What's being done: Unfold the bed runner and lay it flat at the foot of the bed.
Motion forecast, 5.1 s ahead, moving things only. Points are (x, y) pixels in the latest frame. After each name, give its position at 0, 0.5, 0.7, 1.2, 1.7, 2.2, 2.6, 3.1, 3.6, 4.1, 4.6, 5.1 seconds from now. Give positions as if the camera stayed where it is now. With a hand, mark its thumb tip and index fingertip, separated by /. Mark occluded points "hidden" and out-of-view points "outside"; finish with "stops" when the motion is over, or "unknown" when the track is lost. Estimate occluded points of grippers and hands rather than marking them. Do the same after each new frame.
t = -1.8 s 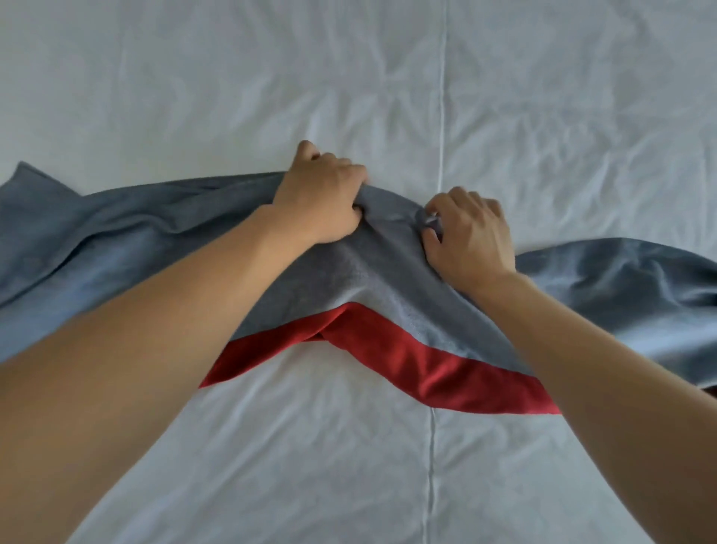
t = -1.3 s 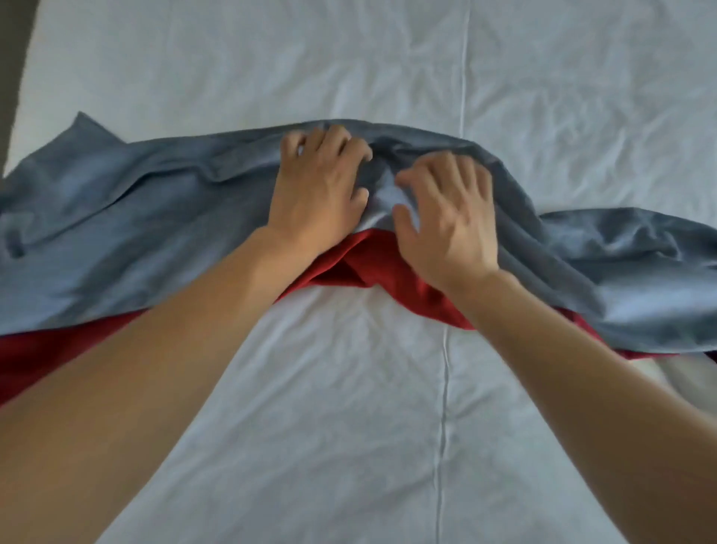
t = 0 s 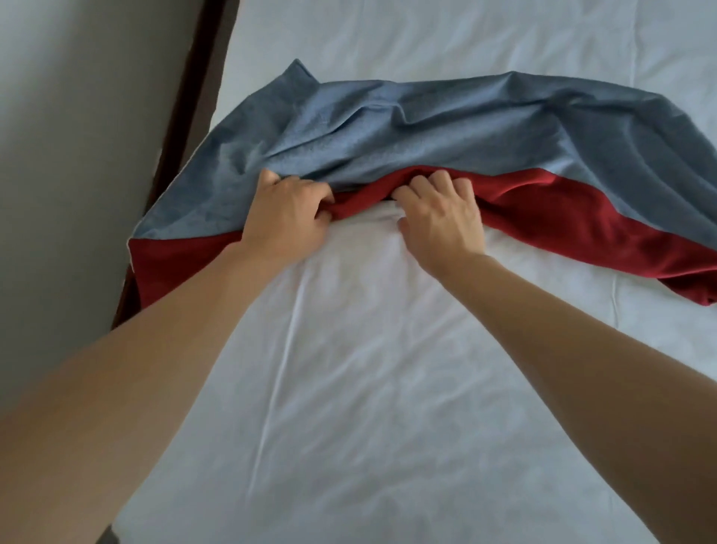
blue-grey bed runner with red stripe: (543, 151) (563, 181) (559, 183) (533, 193) (510, 198) (492, 207) (511, 212) (504, 180) (459, 134) (371, 227) (360, 218) (402, 214)
left hand: (322, 208)/(329, 205) (322, 227)/(329, 229) (314, 229)/(321, 223) (293, 287)/(298, 268) (263, 292)/(274, 291) (267, 346)/(273, 351) (272, 369)/(276, 379) (253, 181)/(247, 188) (196, 139)/(195, 145) (195, 174)/(188, 175) (170, 173)/(168, 170) (250, 76)/(256, 79)
right hand: (416, 209)/(409, 204) (411, 294)/(414, 289) (400, 295)/(408, 292) (353, 295)/(345, 276) (332, 289)/(336, 284) (340, 337)/(338, 334) (339, 371)/(337, 372) (294, 171)/(305, 172) (293, 108)/(300, 117) (283, 88)/(291, 98) (268, 96)/(266, 94) (312, 75)/(318, 81)

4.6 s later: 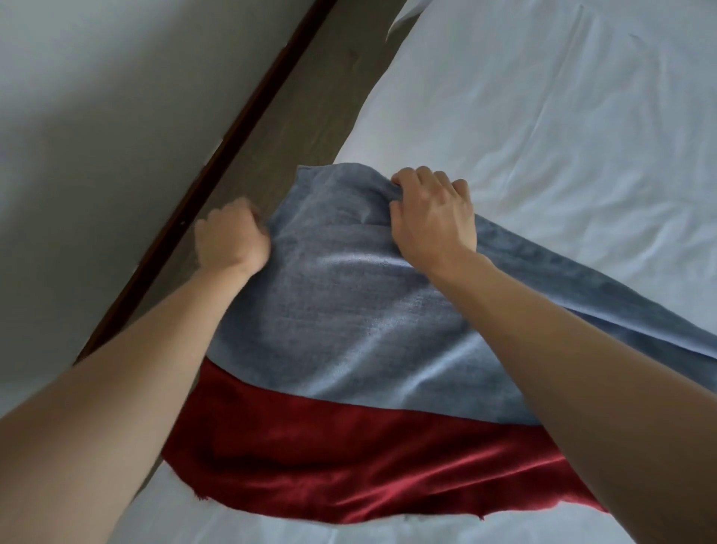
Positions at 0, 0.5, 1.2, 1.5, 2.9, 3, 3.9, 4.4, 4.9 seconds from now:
blue-grey bed runner with red stripe: (482, 381) (517, 378) (414, 419) (401, 390) (567, 449) (567, 449) outside outside outside
left hand: (260, 221)/(256, 213) (396, 165)/(398, 166) (197, 386)/(206, 405) (205, 376)/(204, 375) (348, 292)/(350, 278) (440, 320)/(444, 310) outside outside outside
right hand: (409, 195)/(404, 187) (460, 187)/(459, 190) (221, 342)/(201, 340) (229, 343)/(225, 342) (408, 284)/(392, 264) (496, 329)/(477, 304) outside outside outside

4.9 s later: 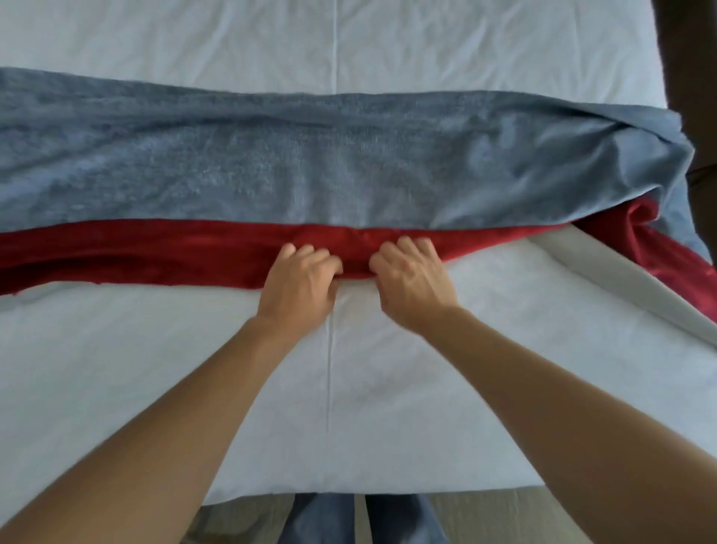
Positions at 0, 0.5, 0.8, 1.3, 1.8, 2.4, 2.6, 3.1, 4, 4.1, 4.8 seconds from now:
blue-grey bed runner with red stripe: (334, 185) (367, 193) (391, 198) (443, 194) (413, 199) (353, 197) (343, 195) (324, 194) (339, 212) (332, 209) (362, 212)
left hand: (328, 281)/(331, 278) (517, 282)/(522, 268) (563, 254)/(584, 226) (624, 294)/(623, 290) (607, 305)/(606, 298) (525, 295)/(528, 288) (510, 289)/(512, 288) (461, 311)/(462, 306) (348, 330)/(358, 331) (320, 318)/(328, 317) (141, 296)/(141, 302)
right hand: (389, 277)/(384, 280) (558, 282)/(557, 261) (626, 269)/(621, 264) (657, 302)/(661, 304) (641, 310)/(646, 309) (564, 315)/(573, 307) (550, 301)/(558, 299) (509, 323)/(506, 315) (416, 332)/(410, 334) (386, 328)/(380, 327) (194, 303)/(186, 309)

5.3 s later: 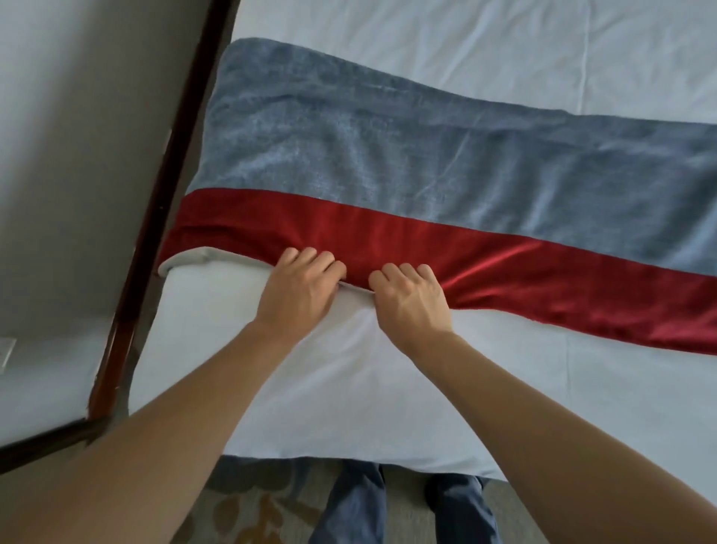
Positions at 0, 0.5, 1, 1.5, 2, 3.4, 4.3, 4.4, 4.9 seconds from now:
blue-grey bed runner with red stripe: (560, 213) (564, 217) (518, 226) (462, 243) (462, 243) (512, 268) (513, 268) (515, 269) (533, 256)
left hand: (330, 272)/(332, 279) (282, 303)/(290, 304) (535, 315)/(550, 315) (704, 287)/(701, 284) outside (699, 134)/(690, 136) (508, 100)/(500, 116) (518, 116)/(508, 120) (570, 106)/(558, 109)
right hand: (398, 294)/(388, 300) (359, 312)/(349, 317) (664, 335)/(653, 328) outside outside outside (578, 95)/(595, 116) (568, 100)/(577, 120) (577, 104)/(573, 111)

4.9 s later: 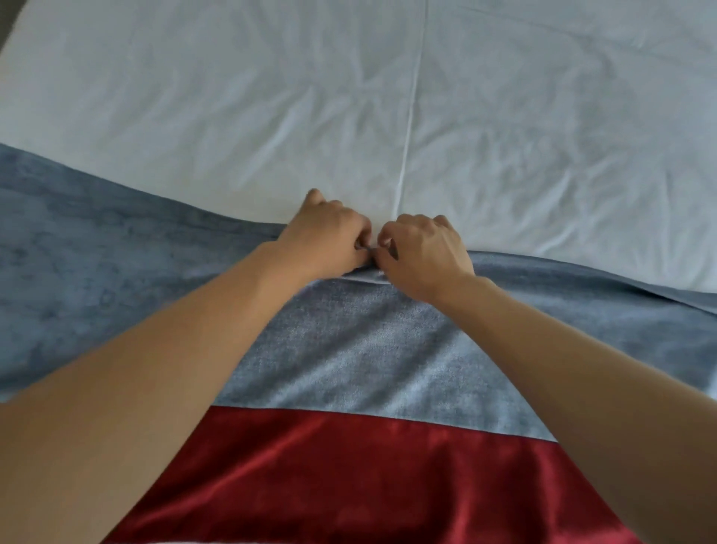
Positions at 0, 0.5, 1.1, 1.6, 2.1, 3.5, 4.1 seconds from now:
blue-grey bed runner with red stripe: (375, 381) (372, 362) (367, 359) (366, 370) (370, 359) (381, 359) (381, 359)
left hand: (373, 242)/(366, 240) (278, 222)/(272, 228) (189, 229)/(185, 218) (206, 248)/(190, 202) (181, 206)/(192, 197) (388, 295)/(379, 247) (494, 338)/(486, 285)
right hand: (379, 241)/(383, 243) (354, 223)/(356, 231) (295, 221)/(295, 208) (240, 258)/(249, 208) (303, 212)/(303, 224) (410, 287)/(418, 243) (544, 336)/(560, 290)

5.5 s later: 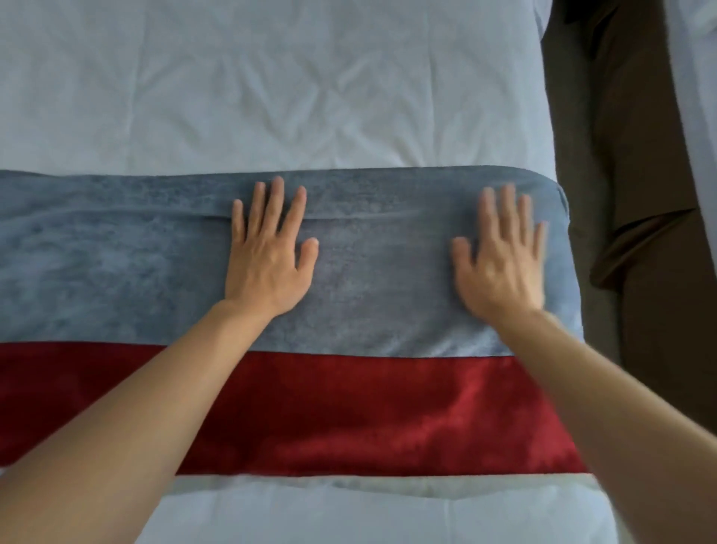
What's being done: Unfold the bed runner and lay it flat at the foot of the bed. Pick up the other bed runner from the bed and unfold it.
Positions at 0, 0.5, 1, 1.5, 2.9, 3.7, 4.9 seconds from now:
left hand: (312, 240)/(298, 191) (160, 406)/(160, 350) (138, 386)/(132, 332) (15, 402)/(15, 346) unknown
right hand: (459, 238)/(493, 194) (265, 380)/(278, 326) (142, 377)/(144, 324) (223, 379)/(254, 328) unknown

